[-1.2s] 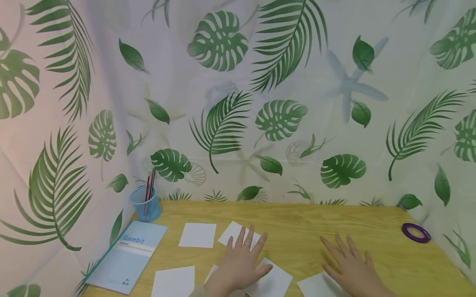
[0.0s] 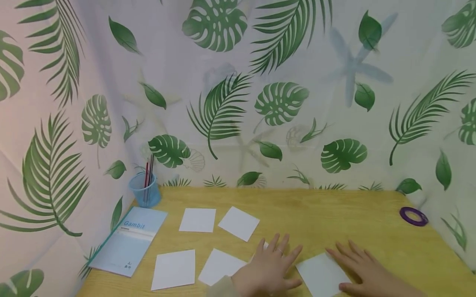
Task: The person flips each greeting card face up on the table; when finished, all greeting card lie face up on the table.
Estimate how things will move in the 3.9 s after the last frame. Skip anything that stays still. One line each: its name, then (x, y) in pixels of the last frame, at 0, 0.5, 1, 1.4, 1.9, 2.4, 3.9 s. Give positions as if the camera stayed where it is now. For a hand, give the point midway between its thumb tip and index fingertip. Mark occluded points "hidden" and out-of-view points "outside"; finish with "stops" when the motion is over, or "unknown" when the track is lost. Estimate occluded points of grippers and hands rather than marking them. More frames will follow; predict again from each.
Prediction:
left hand: (305, 253) (310, 263) (315, 273) (314, 275) (313, 271) (315, 273) (321, 276)

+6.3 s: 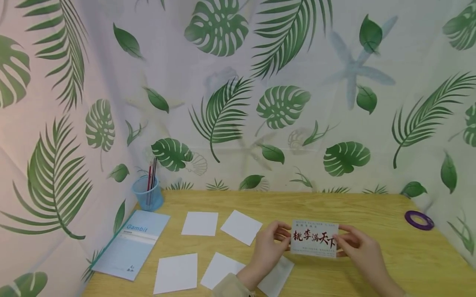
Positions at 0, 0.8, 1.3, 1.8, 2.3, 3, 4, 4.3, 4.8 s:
white greeting card with red calligraphy: (315, 238) (311, 226) (309, 221) (303, 212) (302, 211) stops
left hand: (294, 227) (292, 219) (292, 215) (288, 210) stops
right hand: (333, 224) (330, 216) (328, 210) (323, 206) (321, 205) (319, 206) (317, 209) stops

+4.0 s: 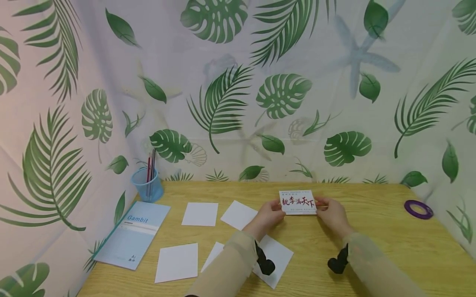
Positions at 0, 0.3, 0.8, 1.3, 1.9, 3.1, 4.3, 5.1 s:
left hand: (287, 202) (287, 202) (288, 202) (284, 200) (271, 193) (241, 200) (239, 207) (239, 210)
right hand: (317, 200) (317, 200) (317, 201) (318, 198) (313, 194) (276, 202) (259, 217) (256, 223)

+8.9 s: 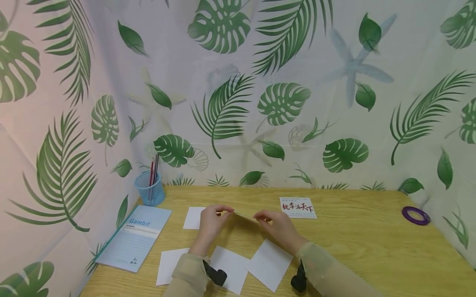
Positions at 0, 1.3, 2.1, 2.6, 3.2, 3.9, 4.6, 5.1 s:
white greeting card with red calligraphy: (244, 217) (248, 213) (250, 209) (254, 208) (257, 208) stops
left hand: (240, 206) (236, 200) (239, 197) (243, 198) (246, 200) (249, 205) stops
right hand: (262, 213) (269, 203) (272, 199) (277, 198) (279, 198) (281, 200) (283, 204) (282, 205)

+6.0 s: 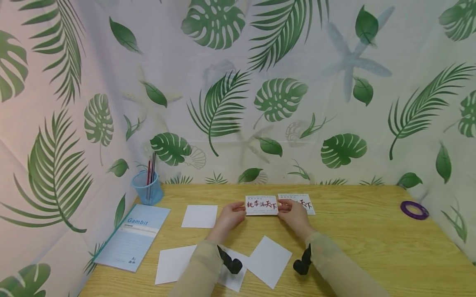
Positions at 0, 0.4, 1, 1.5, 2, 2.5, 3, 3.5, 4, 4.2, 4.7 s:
left hand: (252, 203) (254, 202) (253, 202) (253, 202) (249, 202) (239, 200) (221, 201) (208, 200) (200, 205) (198, 205) (196, 207)
right hand: (283, 203) (284, 200) (285, 199) (285, 199) (283, 199) (277, 198) (268, 198) (257, 201) (240, 205) (236, 206) (228, 211)

